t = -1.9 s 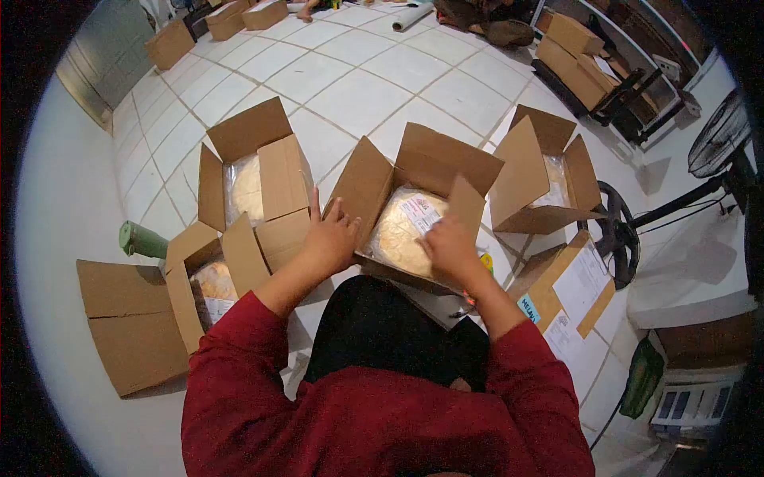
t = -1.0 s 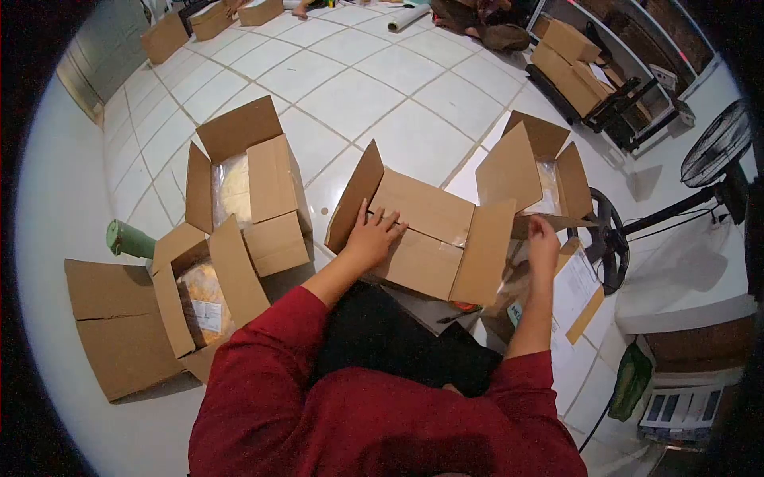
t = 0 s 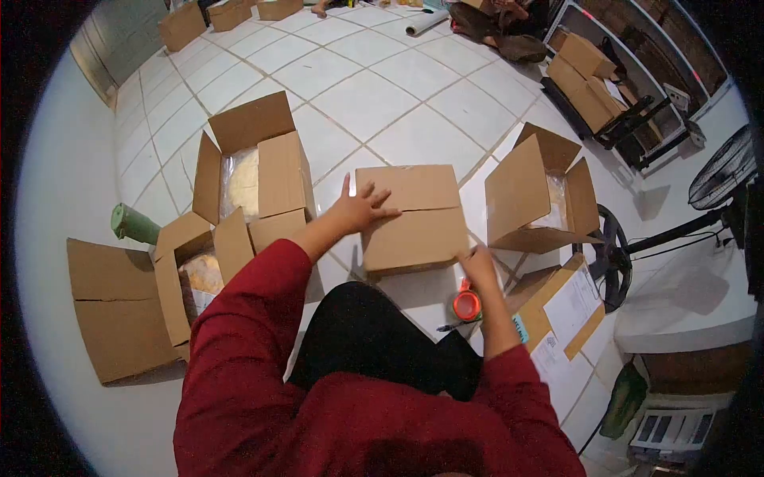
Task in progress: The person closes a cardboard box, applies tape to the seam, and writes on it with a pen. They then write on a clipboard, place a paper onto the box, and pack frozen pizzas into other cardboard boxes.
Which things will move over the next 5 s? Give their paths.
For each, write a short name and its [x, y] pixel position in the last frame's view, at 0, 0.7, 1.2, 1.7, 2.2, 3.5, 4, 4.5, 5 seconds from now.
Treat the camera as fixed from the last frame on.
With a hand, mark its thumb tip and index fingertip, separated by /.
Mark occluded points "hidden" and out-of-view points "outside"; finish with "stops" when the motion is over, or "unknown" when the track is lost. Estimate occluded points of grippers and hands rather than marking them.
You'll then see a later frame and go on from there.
cardboard box with a pale pizza inside: [411, 219] [400, 221] [407, 227] [420, 236] [417, 239] [418, 237] [421, 237] [424, 238] [429, 240]
orange and green tape dispenser: [467, 303] [464, 292] [461, 206] [431, 222] [438, 230] [421, 222] [482, 249] [510, 265] [483, 262]
left hand: [377, 216]/[401, 206] [383, 217]/[390, 197] [386, 218]/[395, 211] [412, 206]/[413, 212] [423, 209]/[428, 216] [391, 208]/[377, 183] [397, 254]/[410, 198] [400, 253]/[412, 198] [419, 261]/[429, 213]
right hand: [455, 254]/[470, 254] [469, 293]/[485, 289] [476, 223]/[495, 194] [440, 245]/[460, 217] [443, 247]/[462, 207] [439, 239]/[423, 218] [492, 266]/[482, 243] [517, 280]/[507, 258] [498, 267]/[484, 254]

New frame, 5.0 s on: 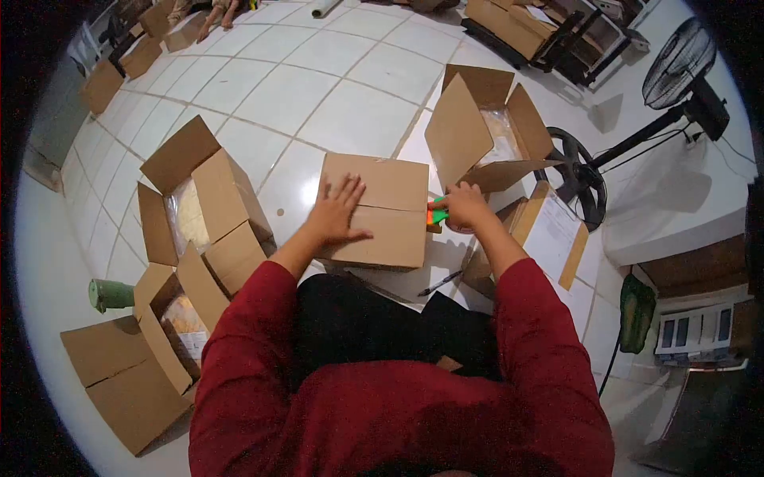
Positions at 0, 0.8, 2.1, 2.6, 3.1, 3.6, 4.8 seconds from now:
cardboard box with a pale pizza inside: [375, 211] [374, 212] [380, 212] [370, 214] [365, 220] [358, 221] [355, 223]
orange and green tape dispenser: [437, 216] [462, 229] stops
black pen: [439, 284] hidden [441, 259] [370, 165] [355, 173] stops
left hand: [371, 235]/[366, 184] [348, 207]/[334, 182] [348, 223]/[331, 199] [356, 234]/[321, 209] [353, 230]/[334, 218] stops
right hand: [456, 217]/[438, 208] [405, 226]/[418, 200] [436, 274]/[440, 271] [341, 161]/[346, 157] [330, 176]/[335, 177] [335, 178]/[340, 178] [336, 173]/[340, 174]

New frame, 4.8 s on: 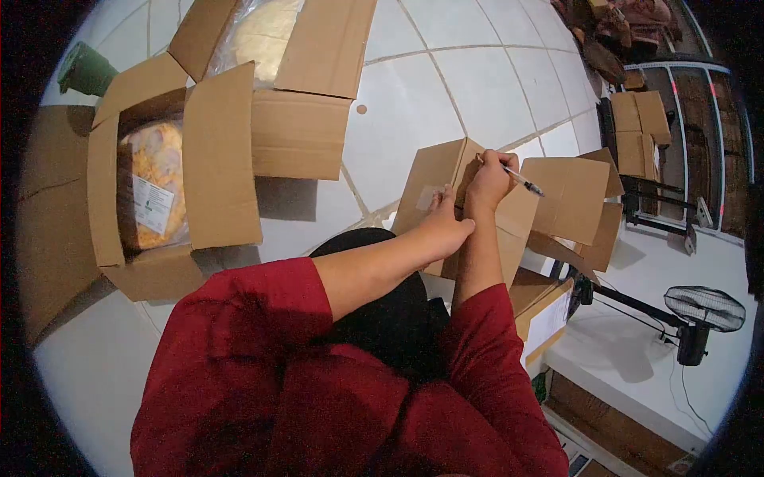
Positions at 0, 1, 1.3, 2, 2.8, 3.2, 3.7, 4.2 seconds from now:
cardboard box with a pale pizza inside: [466, 212] [466, 212] [465, 212] [473, 213] [468, 194] stops
black pen: [516, 176] [516, 181] [522, 183] [474, 309] hidden hidden hidden hidden
printed paper sheet: [515, 378] [515, 378] [515, 378] [515, 378] [506, 386] [491, 360] [487, 358] [512, 375]
left hand: [471, 223]/[441, 188] [471, 222]/[441, 186] [469, 224]/[442, 186] [445, 261]/[481, 243] [499, 369]/[507, 337] [494, 354]/[519, 348] [502, 341]/[515, 343] [539, 345]/[523, 340]
right hand: [489, 151]/[495, 158] [492, 154]/[500, 162] [499, 160]/[504, 166] [450, 318]/[455, 314] [519, 395]/[520, 394] [502, 371]/[498, 381] [507, 362]/[514, 355] [538, 392]/[538, 374]

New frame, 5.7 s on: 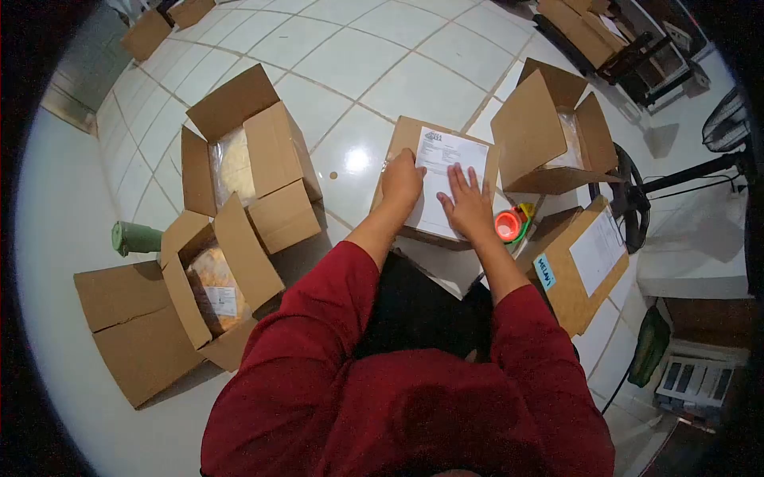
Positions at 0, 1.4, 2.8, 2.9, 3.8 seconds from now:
cardboard box with a pale pizza inside: [436, 182] [435, 186] [429, 140] [426, 142] outside
printed paper sheet: [448, 182] [448, 184] outside stops
left hand: [422, 171]/[410, 160] [402, 222]/[428, 198] [398, 178]/[394, 192] [405, 170]/[407, 187] [476, 184]/[461, 159]
right hand: [442, 195]/[453, 168] [474, 257]/[487, 223] [463, 220]/[479, 187] [463, 247]/[479, 217] [531, 372]/[541, 359]

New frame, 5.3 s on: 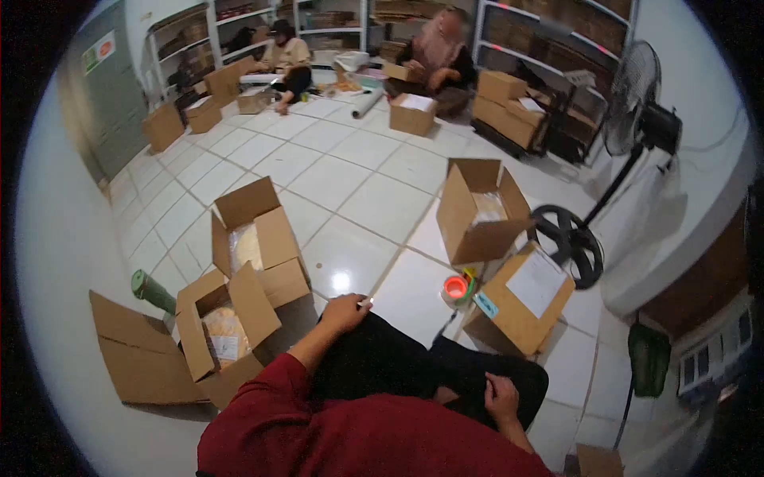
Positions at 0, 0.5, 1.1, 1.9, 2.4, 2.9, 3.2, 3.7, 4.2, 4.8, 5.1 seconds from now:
orange and green tape dispenser: [458, 287] [458, 287] [458, 287] [458, 287] [458, 287] [458, 287] [458, 287] [458, 287] [458, 287] [467, 280] [419, 299]
black pen: [448, 323] [448, 323] [448, 323] [448, 323] [448, 323] [448, 323] [448, 323] [448, 323] [438, 307] [522, 293] [509, 287]
brown clipboard with a form: [526, 296] [526, 296] [525, 297] [557, 319] [552, 316] [515, 299] [556, 325] [560, 400] [571, 382] stops
taped brown cardboard box: [495, 328] [495, 328] [490, 340] hidden hidden [511, 311] [513, 303] stops
left hand: [369, 305]/[363, 301] [374, 306]/[366, 299] [492, 288]/[487, 290] [530, 333]/[527, 308] [523, 330]/[522, 308] [482, 316]/[477, 297] [459, 299]/[451, 292] [451, 304]/[446, 302] [432, 318]/[428, 313] [451, 304]/[454, 292] [411, 314]/[406, 310]
right hand: [491, 382]/[491, 376] [532, 375]/[538, 365] [553, 330]/[547, 329] [571, 353]/[572, 348] [567, 350]/[568, 346] [532, 336]/[532, 337] [573, 363]/[572, 357] [568, 414]/[574, 413] [487, 320]/[485, 317] [524, 283]/[519, 284] [496, 280]/[496, 281]

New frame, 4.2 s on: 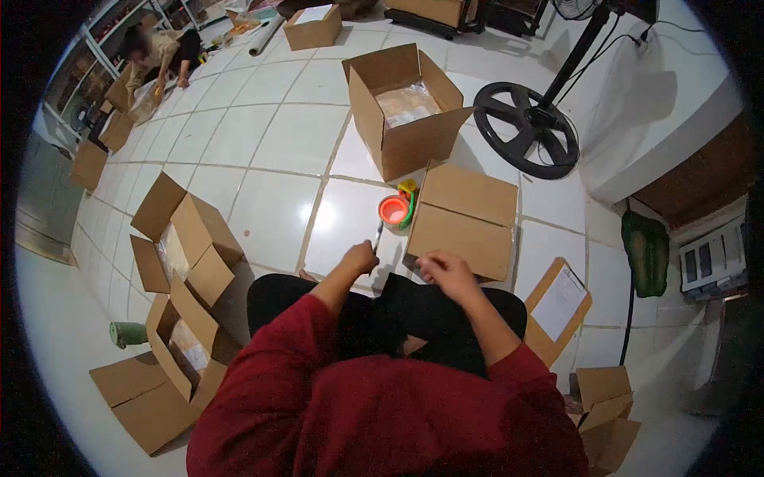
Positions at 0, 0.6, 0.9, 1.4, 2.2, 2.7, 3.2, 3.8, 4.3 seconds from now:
orange and green tape dispenser: [398, 207] [399, 205] [350, 240] [359, 254] stops
black pen: [377, 241] [471, 210] [455, 202] [447, 199] [525, 205] [464, 226] [418, 282] [413, 286] [412, 285]
taped brown cardboard box: [463, 222] [463, 222] [463, 222] [467, 223] [464, 221] [420, 230] [420, 230] [420, 227] [421, 221]
left hand: [372, 258]/[368, 252] [392, 233]/[393, 217] [354, 254]/[349, 250] [426, 217]/[424, 200] [457, 215]/[446, 179] [409, 228]/[417, 199] [416, 229]/[431, 214] [434, 226]/[450, 201] [419, 143]/[428, 132]
right hand: [426, 260]/[425, 254] [469, 199]/[465, 199] [434, 199]/[436, 199] [437, 203]/[440, 201] [519, 211]/[518, 208] [476, 215]/[476, 205] [425, 265]/[429, 246] [422, 274]/[425, 259] [422, 268]/[426, 254]

